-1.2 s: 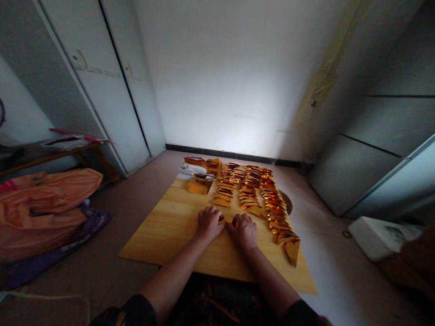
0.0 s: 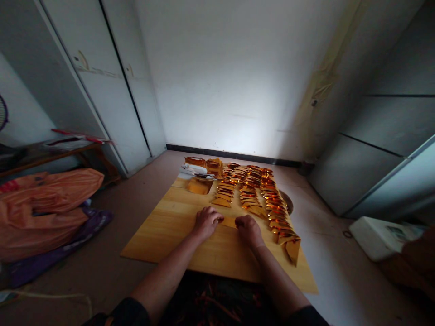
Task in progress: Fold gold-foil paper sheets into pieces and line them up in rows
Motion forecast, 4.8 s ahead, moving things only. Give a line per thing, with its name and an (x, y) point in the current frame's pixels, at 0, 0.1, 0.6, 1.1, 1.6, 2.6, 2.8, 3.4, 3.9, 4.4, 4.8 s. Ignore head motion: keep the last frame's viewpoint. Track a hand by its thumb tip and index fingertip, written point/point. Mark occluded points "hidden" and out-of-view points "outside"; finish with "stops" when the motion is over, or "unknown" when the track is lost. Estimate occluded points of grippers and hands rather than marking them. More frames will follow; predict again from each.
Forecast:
gold foil paper sheet: (229, 222) (230, 222) (228, 221) (229, 221) (231, 217) (231, 219) (231, 219) (231, 217) stops
right hand: (243, 226)/(235, 226) (243, 225)/(236, 221) (241, 224)/(235, 223) (243, 226)/(237, 220) (244, 224)/(238, 223) (246, 224)/(242, 217) (245, 221)/(240, 216) (238, 222)/(237, 226) (247, 221)/(243, 221) (248, 223)/(244, 219) (245, 222)/(238, 217)

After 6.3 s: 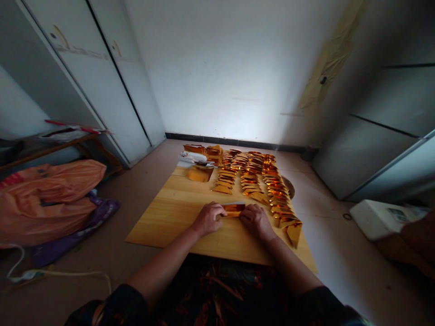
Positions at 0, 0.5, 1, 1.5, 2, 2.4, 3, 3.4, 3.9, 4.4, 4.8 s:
left hand: (220, 218)/(227, 218) (223, 211)/(223, 215) (223, 211)/(222, 214) (223, 211)/(222, 213) (224, 211)/(222, 212) (224, 211)/(223, 213) (227, 211)/(223, 211) (228, 212)/(223, 211) (223, 212)/(222, 212) (218, 212)/(222, 212) (220, 211)/(221, 205)
right hand: (241, 216)/(240, 219) (243, 210)/(240, 207) (244, 211)/(242, 208) (245, 210)/(242, 208) (244, 210)/(242, 209) (246, 209)/(243, 212) (237, 210)/(243, 211) (235, 212)/(243, 210) (247, 212)/(244, 212) (250, 211)/(244, 211) (244, 212)/(242, 205)

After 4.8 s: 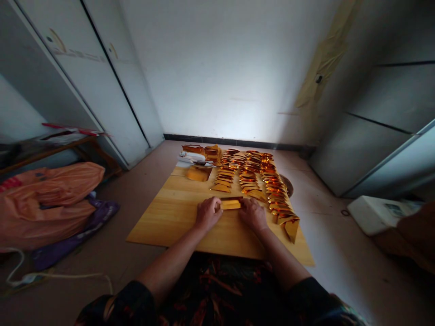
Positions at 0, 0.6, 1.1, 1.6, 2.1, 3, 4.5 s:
gold foil paper sheet: (231, 204) (232, 204) (233, 207) (233, 207) (233, 208) (232, 213) (232, 219)
left hand: (219, 210)/(220, 203) (224, 209)/(223, 210) (222, 212)/(222, 212) (223, 211)/(220, 207) (220, 213)/(225, 208) (217, 219)/(225, 218) (228, 218)/(228, 221)
right hand: (243, 210)/(241, 203) (245, 211)/(241, 211) (241, 212)/(244, 213) (245, 212)/(243, 207) (247, 214)/(240, 212) (245, 220)/(239, 218) (235, 214)/(233, 211)

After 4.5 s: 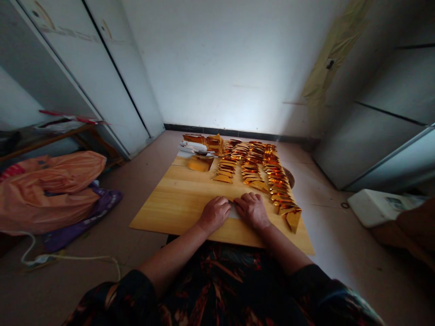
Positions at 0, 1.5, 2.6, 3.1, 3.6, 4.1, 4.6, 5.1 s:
gold foil paper sheet: (233, 209) (231, 201) stops
left hand: (229, 209)/(230, 211) (227, 209)/(227, 202) (225, 205)/(226, 205) (224, 206)/(228, 205) (224, 207)/(229, 207) (222, 210)/(228, 207) (222, 210)/(227, 208) (222, 211)/(230, 206)

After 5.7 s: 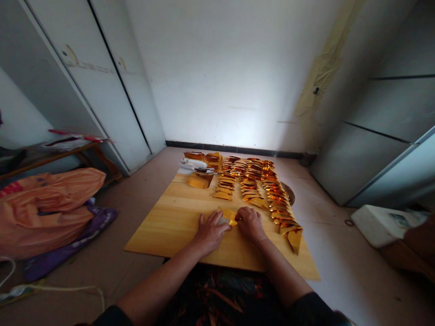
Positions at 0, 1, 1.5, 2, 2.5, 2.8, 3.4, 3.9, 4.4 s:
left hand: (222, 231)/(230, 229) (221, 226)/(220, 226) (218, 221)/(221, 223) (218, 225)/(221, 228) (221, 231)/(222, 228) (221, 228)/(223, 228) stops
right hand: (241, 220)/(236, 220) (230, 232)/(227, 232) (230, 229)/(225, 228) (227, 233)/(225, 232) (227, 232)/(225, 230) (229, 233)/(225, 228) (229, 231)/(226, 228) (230, 229)/(225, 228) (227, 227)/(224, 225)

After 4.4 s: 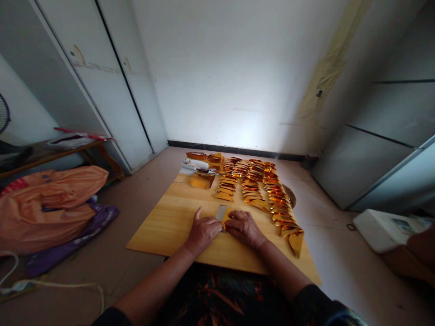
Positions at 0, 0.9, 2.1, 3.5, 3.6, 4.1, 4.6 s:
left hand: (220, 226)/(223, 231) (213, 236)/(223, 232) (214, 240)/(222, 230) (218, 228)/(220, 230) (216, 224)/(217, 225) stops
right hand: (228, 228)/(225, 226) (226, 224)/(228, 225) (228, 222)/(229, 224) (229, 226)/(226, 225) (228, 229)/(225, 228) (225, 234)/(222, 234) (227, 232)/(226, 234)

